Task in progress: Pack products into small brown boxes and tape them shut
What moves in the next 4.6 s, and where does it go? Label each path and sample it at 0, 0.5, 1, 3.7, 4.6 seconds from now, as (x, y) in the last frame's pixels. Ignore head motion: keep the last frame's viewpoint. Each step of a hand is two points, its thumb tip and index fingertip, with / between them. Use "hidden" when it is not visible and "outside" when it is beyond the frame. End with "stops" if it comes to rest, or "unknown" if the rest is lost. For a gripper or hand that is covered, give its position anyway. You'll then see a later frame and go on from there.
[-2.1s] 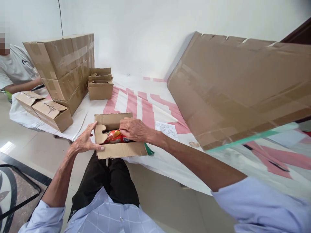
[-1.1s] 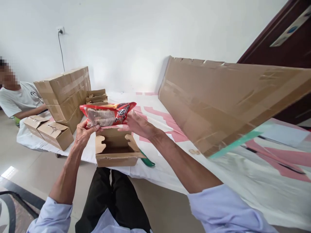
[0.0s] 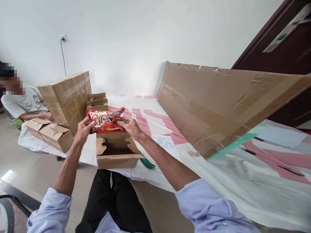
red snack packet: (105, 120) (106, 123) (106, 103) hidden hidden
green utility knife: (147, 163) (147, 163) (147, 163) (142, 150) (147, 151)
left hand: (97, 122)/(95, 119) (99, 123)/(96, 120) (95, 107)/(92, 100) (108, 116)/(105, 115) (92, 147)/(90, 145)
right hand: (115, 122)/(115, 121) (115, 124)/(119, 123) (118, 106)/(124, 106) (144, 158)/(140, 152) (149, 155)/(150, 151)

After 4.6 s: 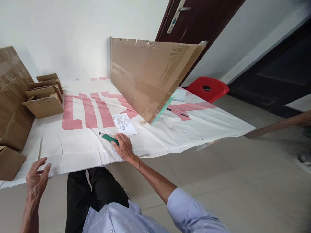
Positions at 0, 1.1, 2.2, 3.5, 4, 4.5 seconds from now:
small brown cardboard box: (10, 162) (3, 168) (68, 154) (87, 144) (87, 146) (90, 147)
green utility knife: (110, 138) (113, 147) (112, 146) (113, 154) stops
left hand: (49, 163)/(47, 160) outside (35, 175)/(28, 166) (70, 182)/(55, 153) (80, 179)/(62, 153) (85, 177)/(73, 158)
right hand: (113, 141)/(112, 137) (116, 150)/(118, 147) (116, 150)/(117, 146) (100, 143)/(98, 138) (78, 155)/(69, 152) (79, 155)/(69, 156)

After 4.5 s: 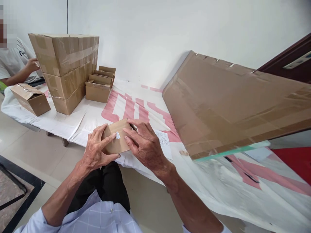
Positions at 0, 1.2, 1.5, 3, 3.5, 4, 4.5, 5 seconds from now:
small brown cardboard box: (119, 137) (110, 133) (110, 134) (105, 135) (106, 133) (105, 136) (93, 131) (105, 136)
left hand: (117, 155)/(117, 135) (96, 145)/(92, 128) (94, 145)/(90, 130) (89, 142)/(84, 130) (89, 141)/(85, 128) (90, 146)/(83, 124) (78, 137)/(75, 118) (90, 143)/(83, 119)
right hand: (129, 134)/(120, 131) (130, 137)/(127, 131) (127, 138)/(125, 131) (121, 137)/(122, 130) (122, 137)/(123, 129) (120, 139)/(122, 131) (119, 144)/(120, 133) (125, 145)/(125, 135)

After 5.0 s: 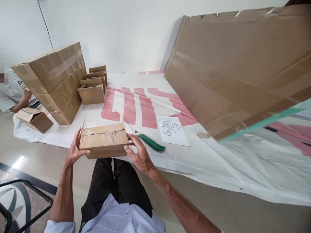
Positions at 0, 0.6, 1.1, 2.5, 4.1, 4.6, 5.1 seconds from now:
small brown cardboard box: (104, 140) (110, 143) (111, 145) (110, 146) (114, 144) (111, 141) (111, 141)
green utility knife: (151, 142) (151, 142) (146, 141) stops
left hand: (90, 151)/(81, 128) (93, 147)/(91, 143) (96, 149)/(94, 139) (97, 149)/(95, 143) (99, 146)/(99, 144) (98, 142)/(98, 138) (99, 142)/(99, 138)
right hand: (125, 145)/(124, 134) (128, 139)/(129, 137) (149, 147)/(148, 144) (98, 132)/(99, 137) (97, 126)/(103, 126) unknown

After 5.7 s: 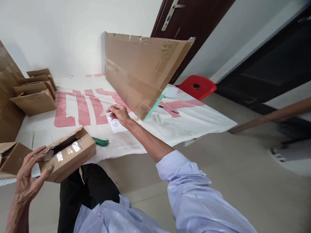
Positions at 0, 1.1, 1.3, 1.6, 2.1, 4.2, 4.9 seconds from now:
left hand: (50, 164)/(48, 158) (52, 166)/(49, 159) (50, 166)/(48, 159) (49, 167)/(49, 158) (52, 169)/(51, 161) (51, 162)/(46, 149) (51, 163)/(43, 144)
right hand: (107, 107)/(110, 109) (135, 120)/(133, 123) (133, 120)/(132, 122) (131, 121)/(130, 123) (132, 123)/(132, 124) (131, 122)/(133, 118) (136, 120)/(135, 123)

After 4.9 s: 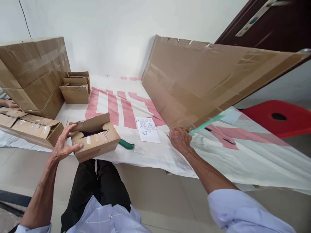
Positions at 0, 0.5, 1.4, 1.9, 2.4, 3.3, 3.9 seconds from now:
small brown cardboard box: (95, 138) (95, 139) (97, 143) (100, 144) stops
purple tissue pack: hidden hidden (92, 144) (93, 146) (95, 144) (81, 91) (85, 99)
left hand: (83, 143)/(78, 126) (85, 144)/(83, 130) (88, 144)/(84, 136) (83, 140)/(78, 134) (77, 135)/(76, 131) (75, 107)/(72, 90) (81, 108)/(78, 101)
right hand: (171, 132)/(168, 134) (106, 134)/(102, 129) (105, 154)/(107, 157) (96, 146)/(105, 146) (104, 136)/(106, 141) (104, 108)/(102, 84) (92, 100)/(91, 104)

